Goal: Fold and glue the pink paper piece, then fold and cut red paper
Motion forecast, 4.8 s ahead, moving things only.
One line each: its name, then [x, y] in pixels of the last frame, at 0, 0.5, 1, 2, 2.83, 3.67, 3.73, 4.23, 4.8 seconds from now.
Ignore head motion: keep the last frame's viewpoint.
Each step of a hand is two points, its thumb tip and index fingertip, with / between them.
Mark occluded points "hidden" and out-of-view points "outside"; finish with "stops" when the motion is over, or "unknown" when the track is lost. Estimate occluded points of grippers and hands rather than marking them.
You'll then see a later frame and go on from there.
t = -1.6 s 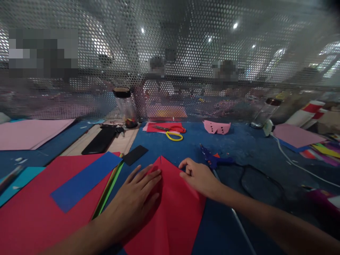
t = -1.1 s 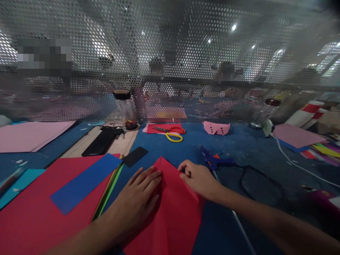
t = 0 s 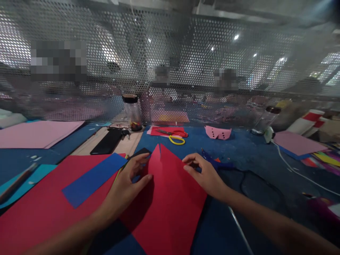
red folded paper square: [166, 198] [163, 196] [158, 199] [163, 180] [160, 179] [159, 167] [159, 167] [163, 167] [160, 169]
scissors with red and yellow handles: [173, 136] [173, 136] [173, 136] [173, 136] [172, 135] [197, 158] [197, 159] [196, 165] [204, 175]
left hand: [152, 172]/[150, 156] [152, 170]/[150, 156] [154, 174]/[150, 159] [152, 170]/[152, 171] [152, 170]/[150, 165] [146, 163]/[146, 151] [147, 163]/[147, 152] [153, 170]/[150, 155] [152, 169]/[146, 150]
right hand: [186, 166]/[183, 162] [183, 169]/[180, 166] [169, 214]/[178, 208] [176, 144]/[177, 146] [175, 136]/[176, 131] [186, 172]/[190, 166] [186, 172]/[190, 166] [185, 176]/[190, 171] [193, 186]/[198, 183]

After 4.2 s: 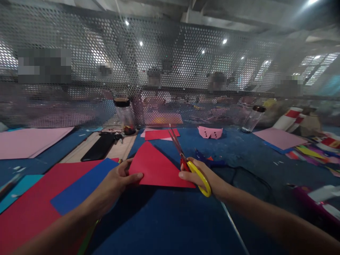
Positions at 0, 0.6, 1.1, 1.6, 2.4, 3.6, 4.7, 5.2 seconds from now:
red folded paper square: [157, 169] [154, 171] [153, 171] [151, 168] hidden [146, 154] [147, 161] [143, 164]
scissors with red and yellow handles: [188, 164] [196, 173] [207, 181] [205, 185] [214, 189] [212, 197] [208, 201] [207, 201]
left hand: [147, 172]/[143, 157] [146, 171]/[139, 153] [150, 181]/[146, 163] [147, 174]/[143, 165] unknown
right hand: [178, 176]/[183, 171] [185, 184]/[190, 182] [197, 189]/[196, 196] [197, 196]/[198, 200] [207, 197]/[211, 193] [212, 205]/[207, 223] [205, 206]/[200, 229] [203, 205]/[199, 229]

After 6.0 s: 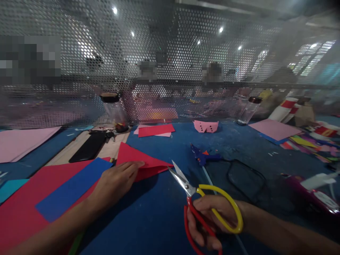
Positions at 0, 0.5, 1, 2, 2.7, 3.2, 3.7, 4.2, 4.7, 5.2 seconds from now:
left hand: [138, 169]/[144, 164] [135, 169]/[141, 163] [134, 167]/[139, 161] [156, 181]/[159, 167] [152, 173]/[156, 171] [153, 175]/[160, 171] [158, 173]/[162, 171] [157, 174]/[160, 171] [156, 175]/[159, 174] [155, 179]/[165, 175]
right hand: [197, 204]/[193, 232] [197, 202]/[195, 229] [198, 205]/[200, 238] [196, 199]/[194, 223] [197, 200]/[194, 226] [197, 201]/[194, 231] [197, 201]/[195, 232] [196, 200]/[194, 230] [197, 202]/[195, 233] [198, 205]/[194, 234]

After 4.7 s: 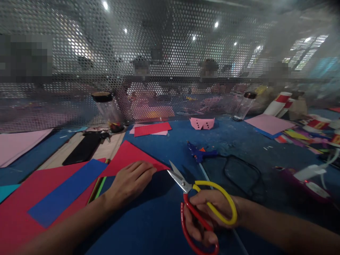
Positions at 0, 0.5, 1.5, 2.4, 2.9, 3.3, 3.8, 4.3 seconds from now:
red folded paper square: [132, 157] [134, 157] [133, 158] [131, 158] [132, 157] [128, 157] [124, 159] [118, 154]
scissors with red and yellow handles: [194, 196] [194, 196] [194, 196] [196, 194] [197, 193] [206, 177] [177, 135] [160, 131]
left hand: [152, 174]/[155, 173] [151, 177]/[161, 173] [147, 180]/[161, 175] [144, 180]/[158, 174] [144, 178]/[157, 173] [144, 175]/[153, 171] [144, 178]/[155, 174] [138, 167]/[146, 163]
right hand: [193, 198]/[192, 228] [194, 201]/[191, 229] [197, 204]/[192, 227] [202, 204]/[198, 222] [203, 204]/[199, 222] [210, 188]/[204, 200] [174, 140]/[181, 133] [159, 130]/[159, 126]

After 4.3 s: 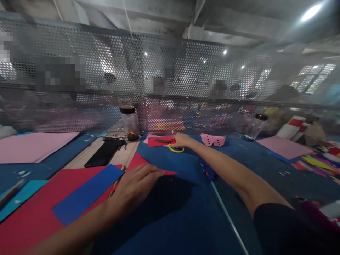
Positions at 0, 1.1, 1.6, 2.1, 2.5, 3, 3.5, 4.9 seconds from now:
red folded paper square: [141, 163] [141, 164] [140, 164] [140, 205] [164, 224] [169, 227] stops
left hand: [157, 177]/[164, 174] [138, 148]/[130, 151] [139, 150]/[133, 151] [128, 146]/[118, 144] [147, 186]/[149, 184] [157, 200]/[161, 199] [158, 200]/[163, 197] [160, 201]/[164, 195]
right hand: [171, 143]/[172, 138] [131, 179]/[142, 151] [155, 167]/[154, 159] [173, 150]/[171, 154] [180, 184]/[181, 193] [183, 187]/[188, 197] stops

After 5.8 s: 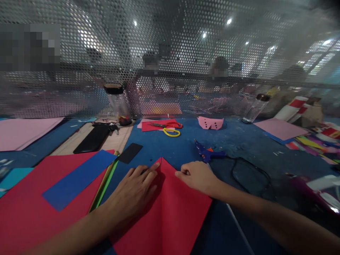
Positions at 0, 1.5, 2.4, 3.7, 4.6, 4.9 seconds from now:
red folded paper square: [166, 208] [166, 204] [167, 204] [168, 201] stops
left hand: [154, 184]/[160, 173] [156, 189]/[162, 181] [156, 190]/[162, 179] [157, 193]/[165, 186] [159, 196]/[167, 187] [159, 196]/[167, 188]
right hand: [177, 172]/[184, 180] [179, 169]/[185, 176] [181, 171]/[187, 177] [180, 170]/[190, 174] [186, 175]/[197, 179] [186, 175]/[196, 177]

